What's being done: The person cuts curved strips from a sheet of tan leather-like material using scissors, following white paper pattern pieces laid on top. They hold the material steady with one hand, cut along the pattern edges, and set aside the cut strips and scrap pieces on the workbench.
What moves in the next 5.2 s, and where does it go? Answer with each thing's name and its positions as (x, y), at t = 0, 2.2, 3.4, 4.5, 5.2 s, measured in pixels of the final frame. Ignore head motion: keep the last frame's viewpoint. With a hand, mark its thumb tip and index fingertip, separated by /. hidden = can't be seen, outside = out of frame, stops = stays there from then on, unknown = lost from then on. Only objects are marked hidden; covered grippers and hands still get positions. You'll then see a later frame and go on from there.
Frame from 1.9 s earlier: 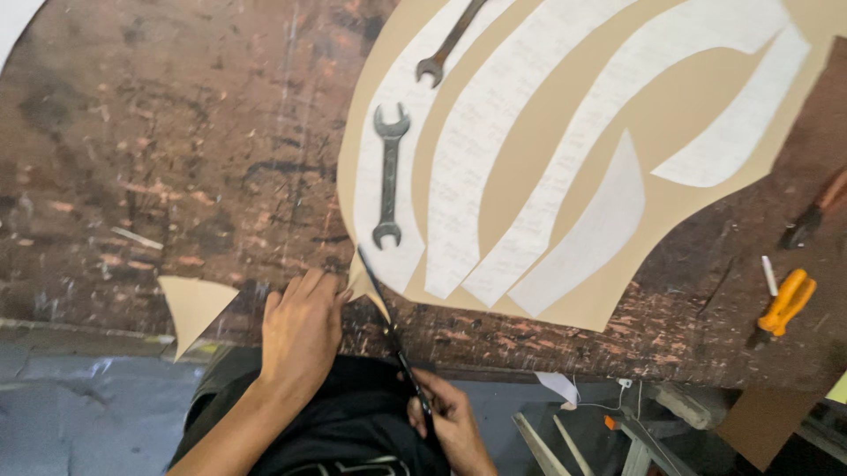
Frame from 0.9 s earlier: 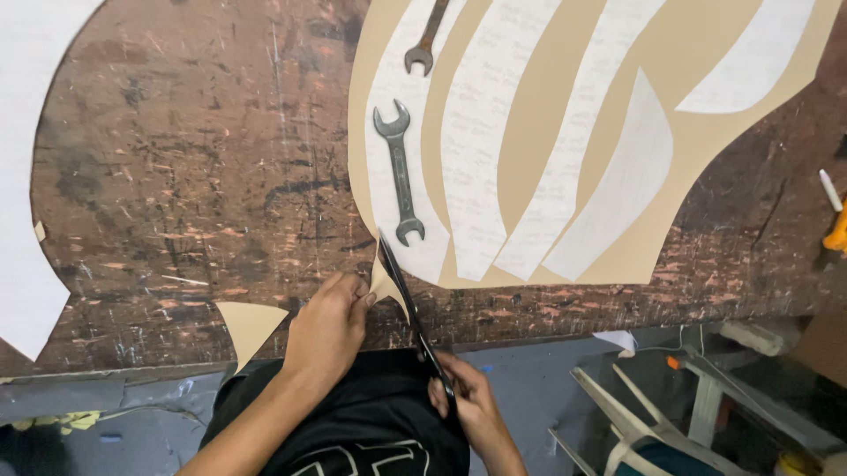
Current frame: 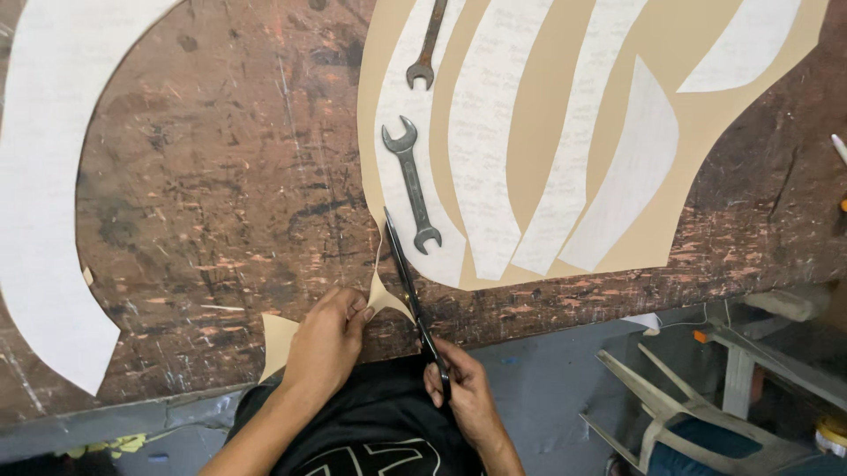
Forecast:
black tailor's scissors: (418, 315) hidden (386, 241) (359, 202) (362, 163)
long irregular tan offcut strip: (380, 291) hidden (355, 211) (338, 161) (328, 139)
left hand: (367, 311)/(358, 312) (221, 223)/(225, 224) (351, 204)/(346, 203) (316, 202)/(316, 207) (292, 189)/(295, 191)
right hand: (429, 366)/(421, 339) (368, 236)/(356, 220) (383, 295)/(374, 276) (339, 263)/(336, 240) (340, 213)/(334, 197)

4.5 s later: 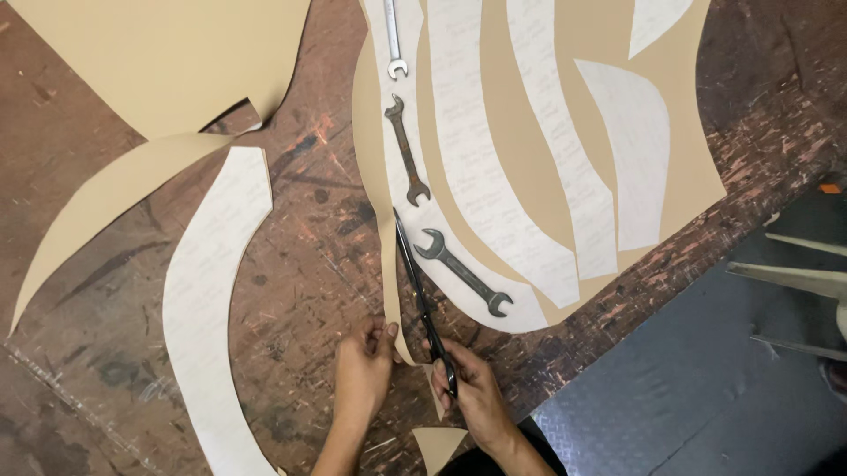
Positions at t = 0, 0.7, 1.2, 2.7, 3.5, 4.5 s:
black tailor's scissors: (423, 307) (408, 280) (398, 253) (390, 193) (390, 167) (395, 126)
long irregular tan offcut strip: (389, 284) (373, 275) (369, 254) (364, 219) (356, 179) (370, 190)
left hand: (393, 327)/(394, 328) (371, 329)/(373, 328) (360, 333)/(362, 334) (357, 350)/(360, 350) (357, 88)/(340, 84) (353, 97)/(345, 107)
right hand: (438, 366)/(424, 346) (417, 331)/(403, 316) (398, 309)/(389, 294) (389, 248)/(382, 236) (391, 222)/(383, 217) (400, 180)/(391, 178)

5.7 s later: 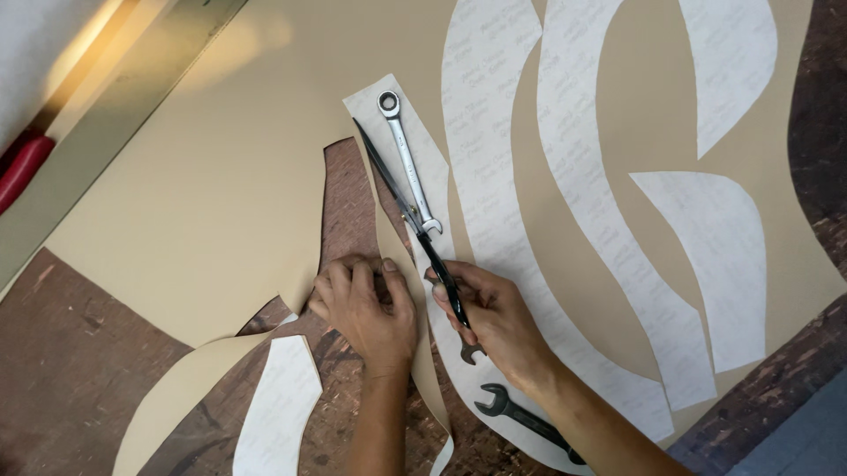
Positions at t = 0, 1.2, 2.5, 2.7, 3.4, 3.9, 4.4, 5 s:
black tailor's scissors: (417, 227) (450, 274) (453, 73) (446, 62) (409, 33) (365, 71) (333, 109) (286, 163)
long irregular tan offcut strip: (421, 337) (425, 351) (374, 187) (374, 192) (383, 182) (373, 173) (358, 174) (354, 178)
left hand: (391, 263)/(383, 272) (382, 252)/(371, 262) (384, 205)/(370, 193) (382, 210)/(367, 192) (396, 220)/(384, 195) (412, 215)/(402, 187) (408, 216)/(402, 183) (408, 210)/(400, 188)
right hand: (438, 291)/(424, 276) (500, 343)/(482, 335) (529, 16)/(522, 87) (512, 7)/(512, 65) outside/(452, 3) (422, 16)/(405, 33) (388, 47)/(371, 69) (338, 118)/(334, 122)

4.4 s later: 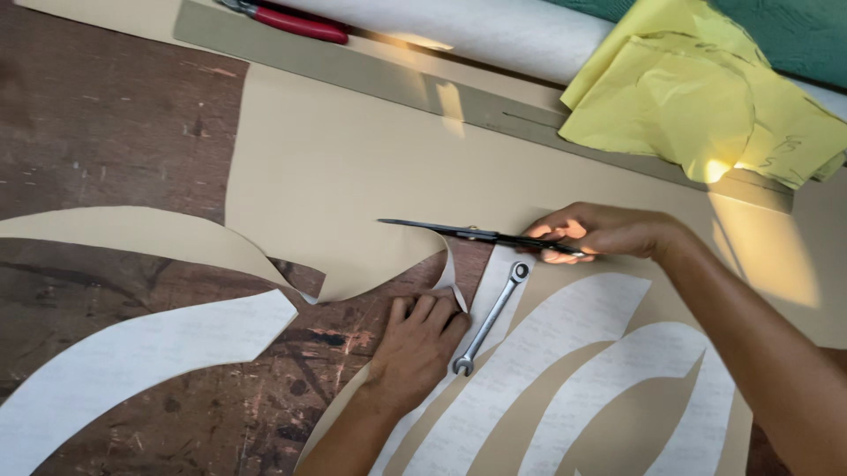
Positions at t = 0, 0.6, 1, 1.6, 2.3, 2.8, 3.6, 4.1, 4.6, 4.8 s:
black tailor's scissors: (482, 235) (424, 223) (397, 217) (358, 212) (338, 249) outside outside outside outside outside
long irregular tan offcut strip: (449, 280) (447, 282) (449, 277) (333, 283) (296, 291) (277, 335) outside outside outside hidden
left hand: (443, 340)/(463, 318) (452, 339)/(462, 322) (454, 338)/(460, 320) (355, 302)/(346, 261) (305, 313)/(283, 267) (274, 398)/(243, 345) outside outside outside outside
right hand: (551, 259)/(524, 247) (486, 251)/(474, 242) (454, 244)/(441, 241) (404, 241)/(398, 233) (372, 297)/(376, 295) outside outside outside outside outside

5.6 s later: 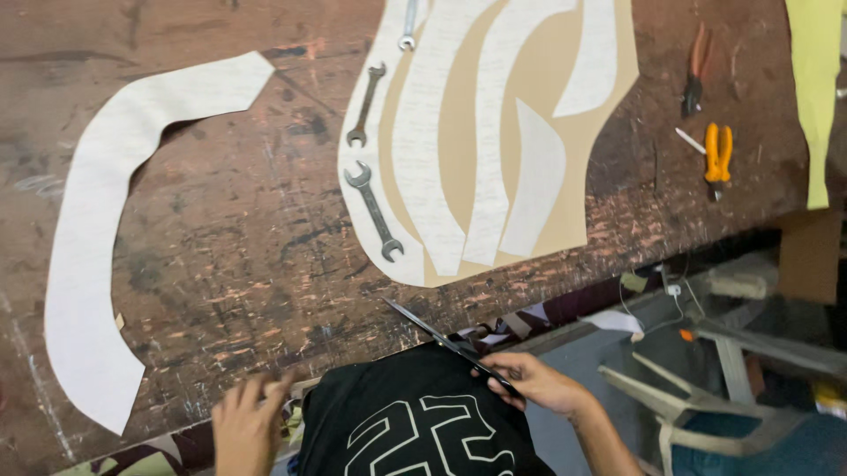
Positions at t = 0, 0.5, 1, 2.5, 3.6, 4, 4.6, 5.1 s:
black tailor's scissors: (447, 344) (447, 382) (473, 338) (468, 306) (459, 303) (453, 311) (446, 312) (445, 359)
left hand: (278, 406)/(289, 374) (339, 289)/(352, 266) (386, 271)/(375, 222) (386, 269)/(376, 212) (386, 270)/(377, 211) (386, 269)/(377, 212) (386, 270)/(378, 213) (389, 279)/(389, 239)
right hand: (485, 384)/(473, 377) (472, 434)/(455, 427) (511, 377)/(496, 366) (511, 331)/(494, 329) (504, 330)/(490, 320) (495, 341)/(482, 334) (488, 349)/(475, 338) (487, 399)/(476, 379)

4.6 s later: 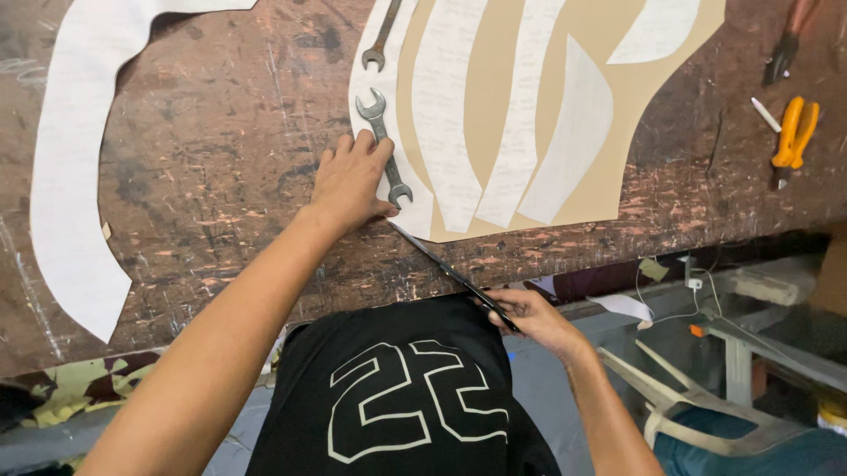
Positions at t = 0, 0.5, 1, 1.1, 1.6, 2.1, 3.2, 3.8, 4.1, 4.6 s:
black tailor's scissors: (450, 271) (442, 318) (433, 335) (429, 332) (417, 315) (419, 309) (424, 299) (427, 302) (441, 283) (480, 255)
left hand: (390, 217)/(388, 152) (391, 227)/(396, 183) (377, 249)/(399, 226) (378, 249)/(399, 227) (378, 250)/(398, 230) (379, 251)/(398, 230) (380, 253)/(398, 230) (385, 245)/(394, 223) (403, 226)/(379, 163) (404, 224)/(379, 158)
right hand: (488, 316)/(476, 302) (479, 365)/(471, 343) (438, 389)/(430, 373) (428, 387)/(422, 369) (403, 368)/(399, 346) (407, 361)/(401, 339) (413, 346)/(413, 324) (423, 346)/(417, 327) (449, 336)/(437, 321) (512, 300)/(498, 288)

